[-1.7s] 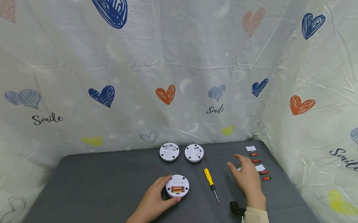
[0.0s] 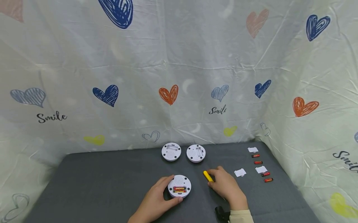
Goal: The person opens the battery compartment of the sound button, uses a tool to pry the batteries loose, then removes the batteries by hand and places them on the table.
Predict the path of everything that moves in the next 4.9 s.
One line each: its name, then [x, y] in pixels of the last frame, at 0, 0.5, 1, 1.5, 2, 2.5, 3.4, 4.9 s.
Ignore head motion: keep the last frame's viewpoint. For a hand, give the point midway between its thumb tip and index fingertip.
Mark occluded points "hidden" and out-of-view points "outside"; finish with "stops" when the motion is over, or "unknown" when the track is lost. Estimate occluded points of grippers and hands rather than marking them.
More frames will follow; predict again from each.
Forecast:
yellow-handled screwdriver: [211, 180] [211, 177] [210, 170] [206, 168] [206, 163] [198, 168] [193, 174] [199, 172]
right hand: [195, 176] [198, 174] [195, 167] [190, 166] [190, 162] [184, 164] [179, 171] [189, 165]

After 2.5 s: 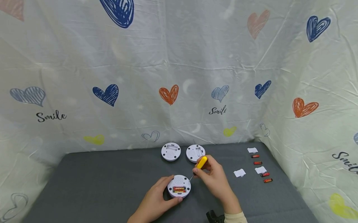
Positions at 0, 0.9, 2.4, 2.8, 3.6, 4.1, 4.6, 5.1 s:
yellow-handled screwdriver: [198, 168] [193, 174] [199, 172] stops
orange and black battery: [179, 191] [179, 191] [179, 191] [179, 190] [183, 189] [183, 190] [185, 187] [183, 183]
left hand: [170, 183] [169, 183] [168, 182] [169, 183] [168, 185] [165, 184] [164, 187] [165, 190]
right hand: [184, 164] [179, 171] [189, 165] [192, 163] [192, 163] [190, 164] stops

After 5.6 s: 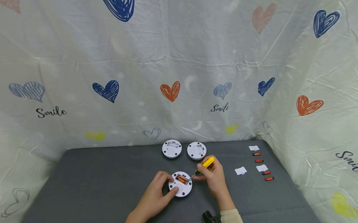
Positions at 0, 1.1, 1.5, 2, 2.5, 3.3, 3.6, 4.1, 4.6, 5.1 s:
yellow-handled screwdriver: [200, 170] [195, 172] [195, 172] [196, 170] [199, 170] [201, 170] [200, 170] [204, 167] [210, 168] [209, 177]
right hand: [189, 163] [181, 167] [180, 168] [182, 166] [187, 164] [191, 162] [192, 161] [194, 160] [196, 155] [193, 165]

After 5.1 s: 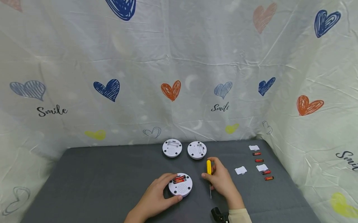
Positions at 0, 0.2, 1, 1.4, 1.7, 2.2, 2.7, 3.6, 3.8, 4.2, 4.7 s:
right hand: [193, 165] [193, 167] [192, 165] [181, 161] [171, 166] [166, 171] [166, 175] [167, 175] [168, 175] [173, 167] [184, 162]

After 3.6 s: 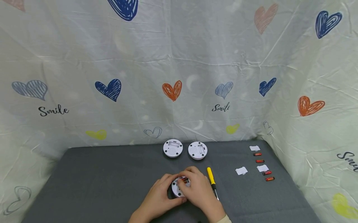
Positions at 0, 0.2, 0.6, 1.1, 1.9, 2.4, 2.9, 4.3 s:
orange and black battery: [183, 178] hidden hidden hidden hidden hidden hidden [245, 175]
right hand: [168, 175] [169, 176] [174, 167] [185, 162] [212, 161] [225, 169] [230, 173] [199, 161]

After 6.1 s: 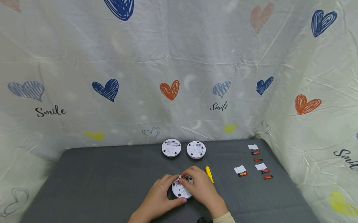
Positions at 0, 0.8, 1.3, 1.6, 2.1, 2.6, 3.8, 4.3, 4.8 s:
red and black battery: [181, 181] [182, 182] [183, 181] [186, 181] [187, 180] [186, 181] hidden hidden [202, 168]
right hand: [170, 176] [172, 177] [174, 176] [176, 175] [176, 175] [175, 176] [173, 177] [175, 175] [188, 166]

